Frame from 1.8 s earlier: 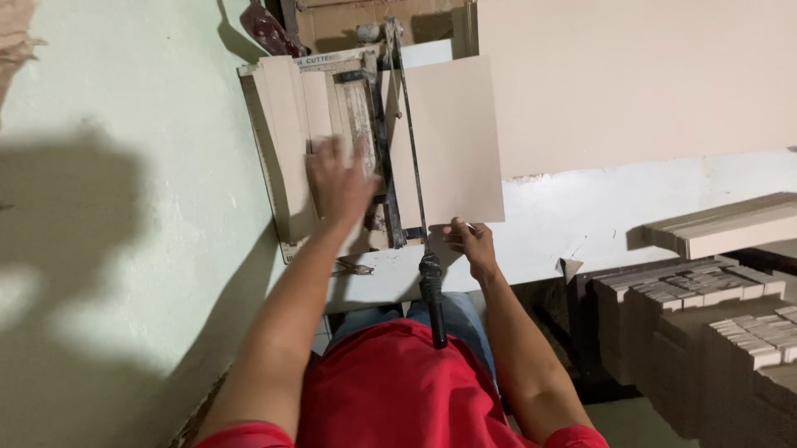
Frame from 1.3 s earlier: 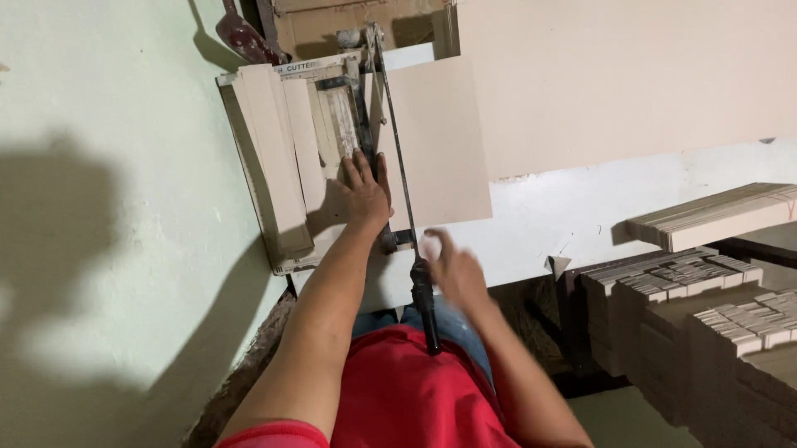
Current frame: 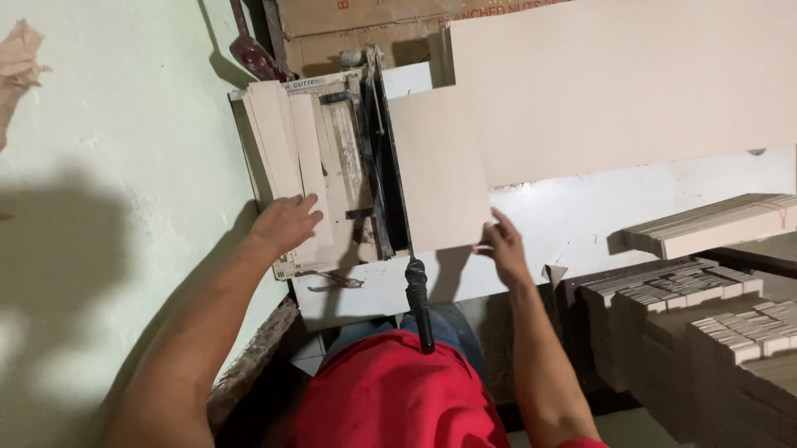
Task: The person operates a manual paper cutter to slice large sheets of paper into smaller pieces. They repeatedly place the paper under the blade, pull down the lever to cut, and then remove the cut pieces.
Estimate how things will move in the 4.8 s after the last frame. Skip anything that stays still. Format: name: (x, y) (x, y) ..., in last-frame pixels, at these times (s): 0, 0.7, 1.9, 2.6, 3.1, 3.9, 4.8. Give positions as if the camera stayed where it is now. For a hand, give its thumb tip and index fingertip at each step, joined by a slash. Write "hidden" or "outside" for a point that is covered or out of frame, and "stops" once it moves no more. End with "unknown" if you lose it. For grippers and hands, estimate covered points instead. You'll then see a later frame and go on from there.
short beige paper sheet: (441, 168) (414, 159) (419, 166) (405, 158) (406, 157) stops
beige paper strip: hidden hidden hidden hidden hidden (374, 166) (311, 156)
left hand: (313, 232)/(311, 221) (388, 218)/(371, 173) (325, 235)/(327, 235) (393, 213)/(381, 167) (391, 217)/(378, 168) (390, 237)/(382, 237) (344, 237)/(342, 228)
right hand: (486, 223)/(489, 208) (438, 236)/(455, 210) (432, 224)/(459, 193) (438, 203)/(443, 191) (384, 296)/(419, 240) (429, 217)/(440, 216) (431, 203)/(443, 188)

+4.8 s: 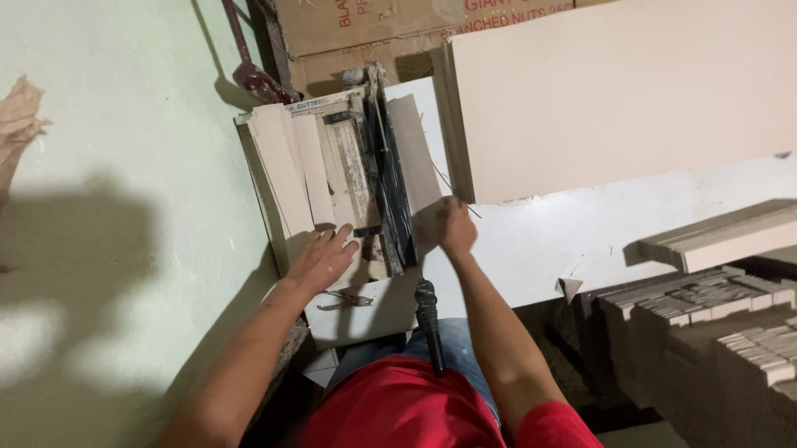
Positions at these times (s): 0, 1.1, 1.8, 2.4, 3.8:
short beige paper sheet: (417, 174) (403, 175) (403, 175) (411, 174) (391, 184)
beige paper strip: hidden hidden (383, 159) (316, 184) (313, 179)
left hand: (350, 258)/(348, 249) (395, 231)/(384, 181) (408, 231)/(415, 206) (321, 241)/(322, 234) (399, 244)/(387, 189)
right hand: (438, 218)/(449, 203) (425, 286)/(432, 255) (408, 310)/(429, 271) (421, 223)/(439, 214) (400, 325)/(430, 272)

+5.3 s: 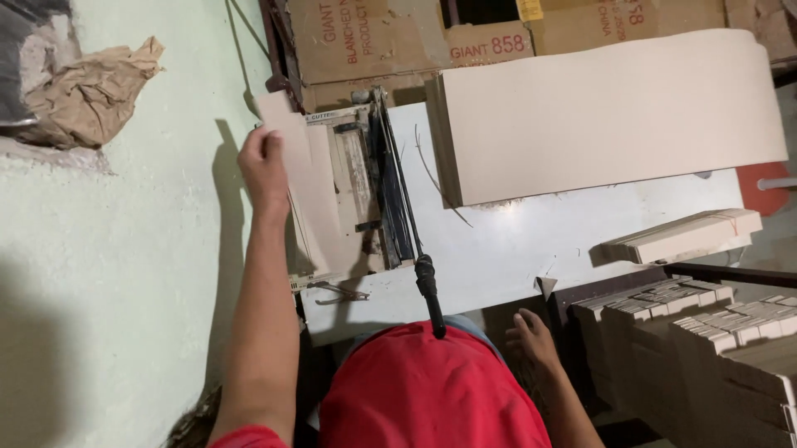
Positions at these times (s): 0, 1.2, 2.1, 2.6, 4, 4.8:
long beige paper sheet: (610, 118) (610, 118) (626, 117) (648, 113) (581, 187) (586, 188)
left hand: (277, 133)/(282, 136) (348, 192)/(311, 165) (489, 205)/(464, 207) (487, 190)/(482, 199) (336, 356)/(334, 355) (351, 312)/(347, 305)
right hand: (518, 317)/(519, 312) (494, 394)/(497, 388) (564, 354)/(561, 357) (561, 271)/(555, 266) (490, 255)/(496, 261) (523, 270)/(528, 274)

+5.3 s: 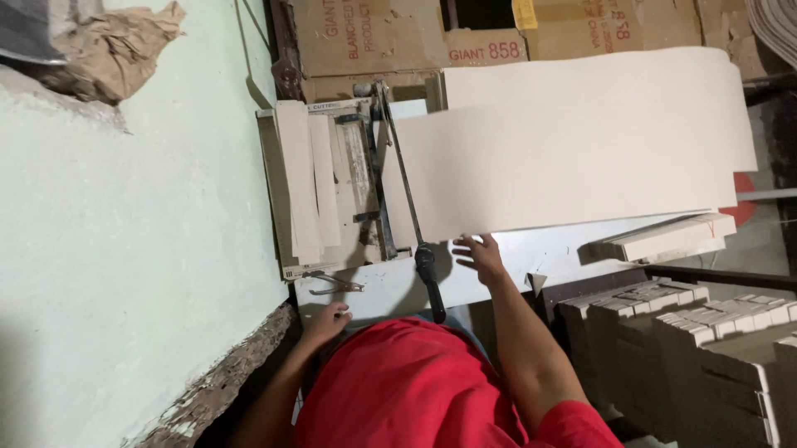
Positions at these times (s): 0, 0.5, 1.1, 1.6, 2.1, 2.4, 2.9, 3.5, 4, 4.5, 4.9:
long beige paper sheet: (560, 162) (562, 146) (534, 146) (538, 142) (538, 142) (538, 142) (538, 142) (557, 143) (548, 144) stops
beige paper strip: hidden hidden hidden hidden hidden (386, 159) (306, 156) (324, 161) (326, 167) stops
left hand: (352, 313)/(348, 305) (391, 232)/(389, 225) (386, 191)/(379, 165) (391, 208)/(383, 162) (384, 209)/(383, 163) (400, 184)/(392, 164) (344, 217)/(346, 216) (344, 216)/(347, 208) (401, 220)/(387, 175) (392, 225)/(386, 180) (393, 227)/(387, 180)
right hand: (463, 236)/(466, 230) (461, 226)/(463, 225) (466, 225)/(468, 225) (445, 226)/(447, 239) (413, 282)/(419, 249) (422, 259)/(441, 231) (470, 225)/(476, 235) (481, 217)/(485, 224) (448, 223)/(449, 231) (416, 279)/(424, 247) (418, 279)/(423, 246)

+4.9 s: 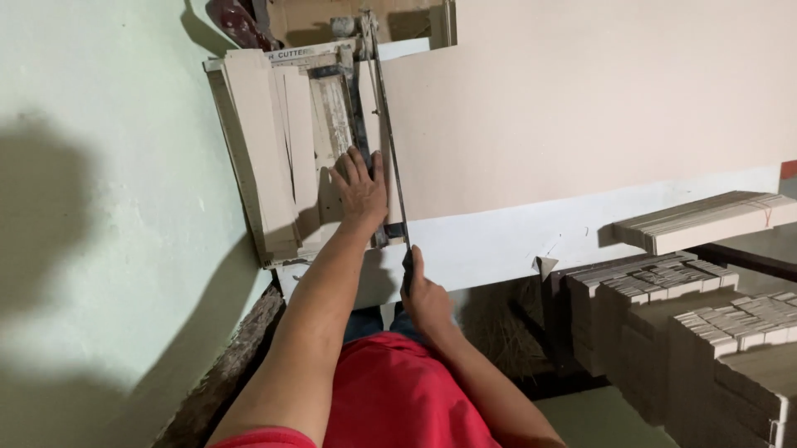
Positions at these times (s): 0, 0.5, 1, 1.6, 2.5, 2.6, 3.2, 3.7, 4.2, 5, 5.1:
long beige paper sheet: (588, 118) (588, 118) (595, 136) (587, 119) (587, 119) (593, 121) (594, 129) (588, 129) (571, 114) (564, 105) (564, 105)
beige paper strip: (376, 131) (377, 129) (303, 138) (302, 135) (302, 135) (302, 135) hidden hidden hidden hidden hidden
beige paper strip: hidden hidden hidden hidden (376, 136) (347, 144) (302, 135) stops
left hand: (383, 211)/(375, 154) (395, 201)/(389, 189) (340, 206)/(341, 189) (381, 201)/(360, 149) (387, 209)/(383, 203) (370, 222)/(370, 210) (344, 189)/(335, 162) (352, 181)/(332, 151) (387, 198)/(376, 143) (376, 201)/(371, 142) (376, 197)/(372, 142)
right hand: (408, 281)/(416, 245) (429, 258)/(434, 236) (495, 217)/(498, 222) (445, 222)/(446, 225) (463, 223)/(467, 229) (501, 203)/(505, 212) (495, 215)/(495, 217) (495, 211)/(495, 219) (469, 202)/(466, 206) (403, 272)/(412, 245) (402, 276)/(413, 247)

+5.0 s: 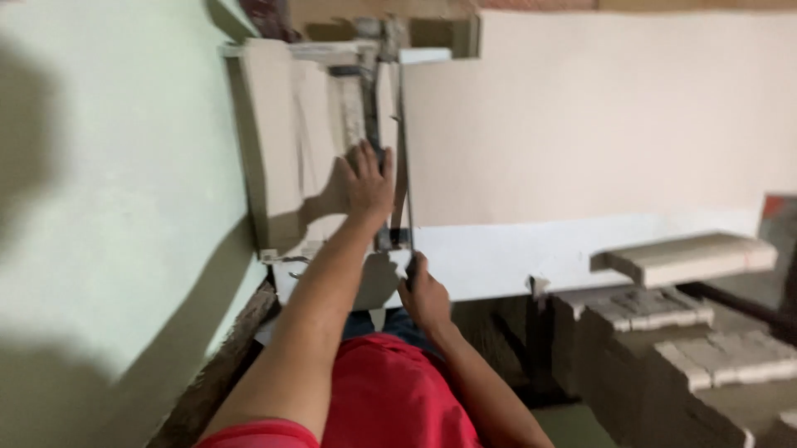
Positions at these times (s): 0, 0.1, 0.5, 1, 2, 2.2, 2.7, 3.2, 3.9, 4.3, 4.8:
cutter blade lever with black handle: (411, 230) (410, 227) (413, 241) (415, 250) (415, 250) (415, 250) (410, 244) (414, 252) (409, 248) (409, 248) (406, 237)
long beige paper sheet: (583, 139) (583, 139) (583, 139) (586, 135) (570, 168) (567, 170) (579, 172) (579, 172) (584, 184) (567, 166) (566, 159)
beige paper strip: (387, 124) (387, 124) (387, 124) (333, 146) (316, 129) (315, 131) (315, 131) (315, 131) hidden hidden hidden
beige paper strip: hidden hidden hidden hidden hidden hidden hidden (394, 140) (317, 134) stops
left hand: (384, 206)/(386, 147) (385, 202)/(387, 147) (387, 204)/(390, 154) (383, 221)/(377, 220) (363, 212)/(362, 183) (389, 214)/(388, 165) (389, 216)/(384, 161) (401, 208)/(398, 169) (346, 203)/(347, 191) (394, 213)/(383, 159) (383, 212)/(384, 157)
right hand: (403, 279)/(415, 253) (403, 283)/(417, 256) (399, 283)/(417, 257) (403, 221)/(403, 204) (467, 236)/(470, 237) (462, 235)/(463, 232) (392, 302)/(418, 259) (401, 298)/(427, 260) (478, 240)/(476, 248) (455, 226)/(447, 243) (397, 284)/(412, 261)

